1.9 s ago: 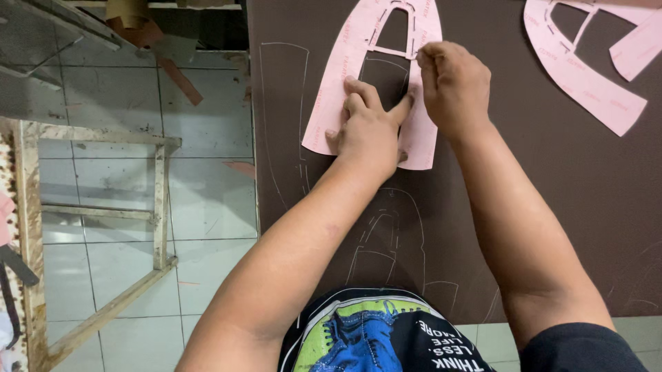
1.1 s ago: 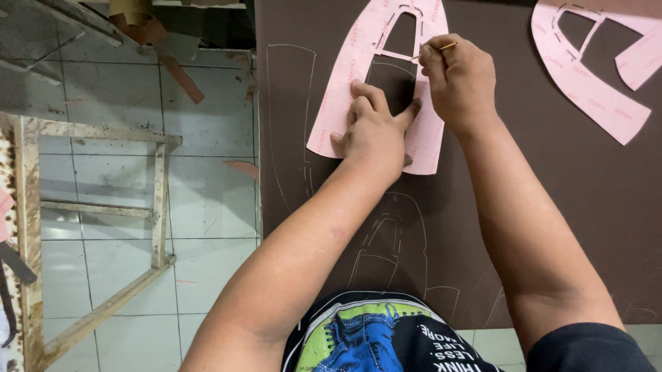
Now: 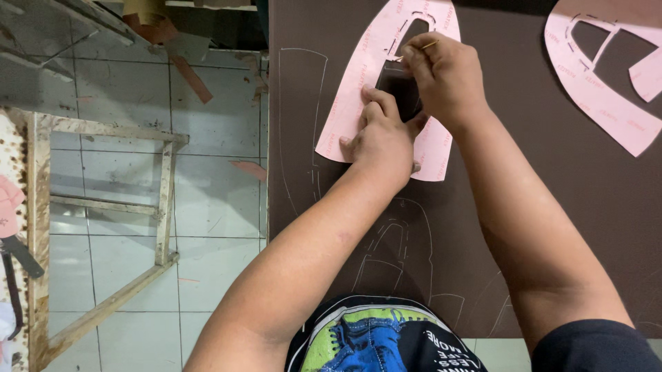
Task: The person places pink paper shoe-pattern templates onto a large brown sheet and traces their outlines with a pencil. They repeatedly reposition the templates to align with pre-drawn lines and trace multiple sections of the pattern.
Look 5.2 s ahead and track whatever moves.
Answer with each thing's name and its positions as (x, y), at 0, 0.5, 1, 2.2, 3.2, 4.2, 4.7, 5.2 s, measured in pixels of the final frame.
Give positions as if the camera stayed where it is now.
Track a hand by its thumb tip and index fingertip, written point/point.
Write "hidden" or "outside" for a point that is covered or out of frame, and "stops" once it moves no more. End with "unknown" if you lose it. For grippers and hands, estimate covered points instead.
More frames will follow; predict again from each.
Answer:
thin yellow pencil: (420, 49) (405, 52) hidden hidden (418, 10) outside (464, 17) (462, 43)
left hand: (406, 165)/(433, 109) (403, 164)/(417, 112) (355, 118)/(362, 100) (339, 119)/(370, 55) (363, 97)/(391, 42) (363, 99)/(409, 62) stops
right hand: (407, 49)/(408, 50) (396, 53)/(397, 50) (387, 85)/(388, 77) (375, 127)/(373, 124) (409, 3)/(415, 7) outside (455, 13)/(454, 14) (451, 39)/(452, 41)

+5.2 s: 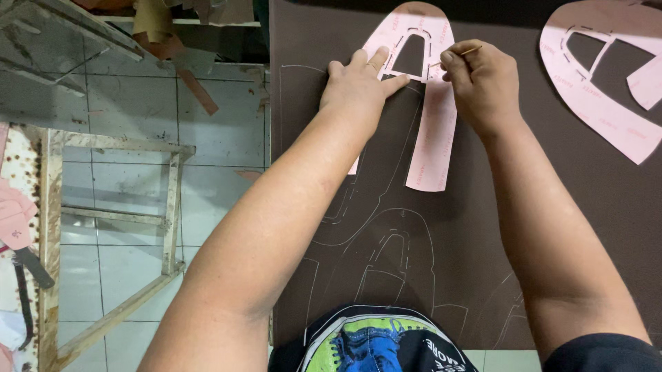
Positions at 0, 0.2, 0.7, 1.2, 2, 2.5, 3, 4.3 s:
pink shoe-pattern template: (403, 75) (403, 76) (403, 76) (396, 74) (402, 75) (400, 100) (401, 101) (357, 142)
thin yellow pencil: (457, 57) (453, 68) (458, 74) (411, 59) (379, 217) (355, 247) (357, 247) (458, 13)
left hand: (360, 115)/(407, 77) (359, 116)/(406, 77) (359, 94)/(376, 74) (339, 135)/(372, 79) (359, 141)/(340, 107) (369, 170)/(340, 112) (366, 167)/(340, 117) (330, 228)/(299, 189)
right hand: (447, 53)/(448, 55) (442, 68)/(445, 68) (447, 72)/(447, 72) (405, 54)/(402, 54) (372, 220)/(365, 220) (343, 252)/(339, 244) (350, 252)/(341, 245) (438, 12)/(442, 8)

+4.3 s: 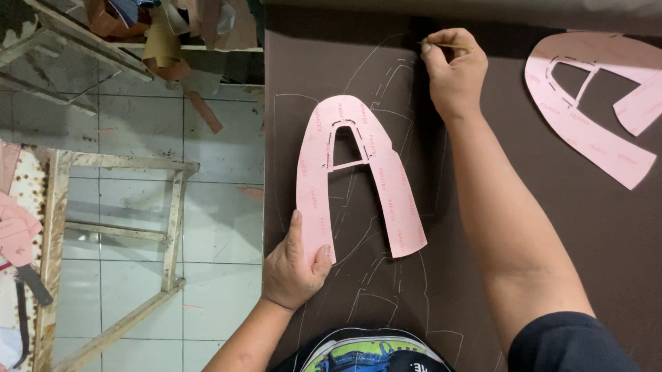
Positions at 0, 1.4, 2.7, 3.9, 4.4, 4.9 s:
pink shoe-pattern template: (350, 165) (349, 154) (352, 147) stops
pink shoe-pattern template: (585, 89) (585, 89) (459, 106) (526, 182) (553, 214) (429, 229)
thin yellow pencil: (445, 45) (527, 322) (592, 178) (577, 277) (554, 314) (537, 317)
left hand: (323, 249)/(292, 211) (311, 230)/(289, 186) (393, 263)/(374, 227) (391, 261)/(372, 226) (393, 260)/(375, 225) (402, 319)/(407, 292)
right hand: (426, 44)/(430, 40) (499, 321)/(530, 304) (560, 219)/(585, 179) (577, 270)/(568, 290) (559, 305)/(552, 309) (521, 328)/(531, 320)

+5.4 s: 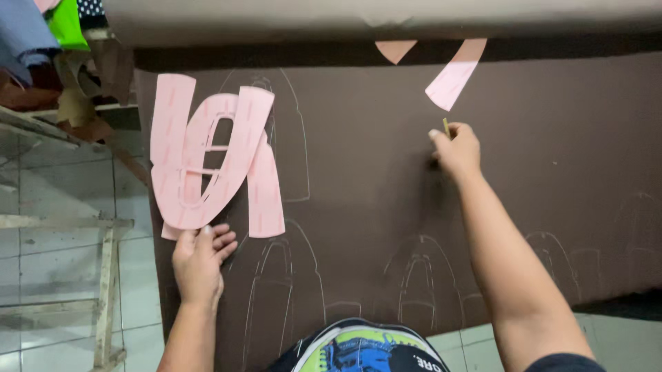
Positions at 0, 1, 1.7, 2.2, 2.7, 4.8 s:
pink shoe-pattern template: (222, 151) (222, 151) (219, 146) (199, 173) outside outside
pink shoe-pattern template: (205, 167) (199, 163) (199, 163) (189, 196) outside outside
pink shoe-pattern template: (455, 72) (444, 102) (361, 237) (362, 231) (360, 235) (382, 220)
thin yellow pencil: (447, 129) (463, 172) hidden hidden hidden hidden
left hand: (206, 226)/(212, 222) (183, 226)/(170, 237) (211, 200)/(147, 179) (172, 229)/(180, 216) (25, 305)/(5, 292) outside
right hand: (433, 128)/(446, 126) (445, 172)/(449, 178) (433, 233)/(442, 213) (430, 232)/(439, 222) (419, 242)/(416, 223) (420, 205)/(425, 204)

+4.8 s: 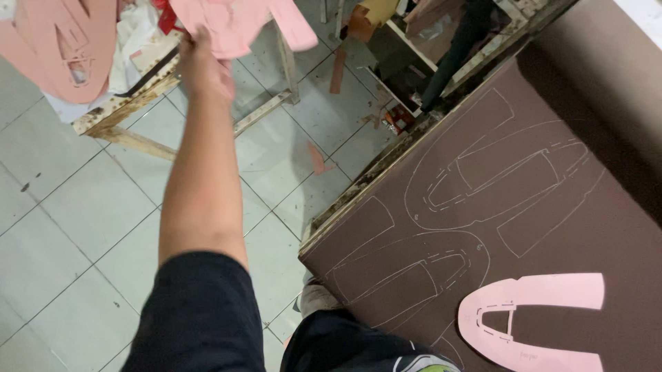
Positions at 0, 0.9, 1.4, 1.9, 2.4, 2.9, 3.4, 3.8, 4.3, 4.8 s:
pink shoe-pattern template: (514, 322) (509, 348) (513, 319) (510, 316) (508, 313) (503, 311) (504, 312) (509, 311) (505, 313) (502, 312)
left hand: (194, 1)/outside (455, 282)/(470, 263) (451, 297)/(468, 272) (476, 313)/(501, 286) (477, 319)/(501, 286) (472, 303)/(497, 286) (476, 317)/(498, 289) (474, 330)/(505, 295) (475, 325)/(500, 305) (471, 310)/(499, 297)
right hand: (565, 352)/(565, 355) outside (584, 359)/(592, 356) (569, 341)/(576, 344) (569, 339)/(576, 347) (563, 340)/(571, 349) (564, 340)/(571, 347) (574, 336)/(580, 344) (563, 340)/(571, 350) (560, 343)/(567, 355)

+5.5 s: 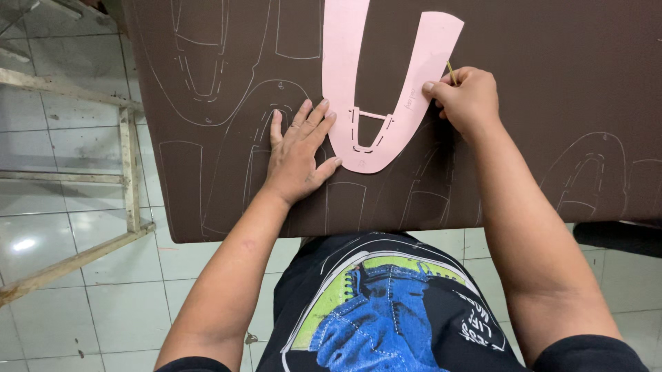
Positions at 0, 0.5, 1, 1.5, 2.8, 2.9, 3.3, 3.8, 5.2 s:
pink shoe-pattern template: (373, 114) (373, 113) (373, 113) (374, 112) (392, 103) (392, 103) (392, 103) (392, 103) hidden
thin yellow pencil: (452, 72) (451, 73) (453, 72) (456, 71) (346, 99) (315, 98) (227, 86) (231, 72) hidden
left hand: (339, 163)/(334, 117) (347, 173)/(333, 114) (358, 169)/(332, 113) (358, 172)/(332, 114) (332, 163)/(329, 129) (317, 163)/(313, 133) (156, 166)/(135, 150) (121, 246)/(128, 250) outside
right hand: (427, 85)/(438, 91) (428, 84)/(437, 92) (429, 84)/(437, 92) (431, 81)/(437, 92) (345, 107)/(347, 98) (319, 108)/(317, 97) (224, 93)/(234, 81) (226, 80)/(244, 75) unknown

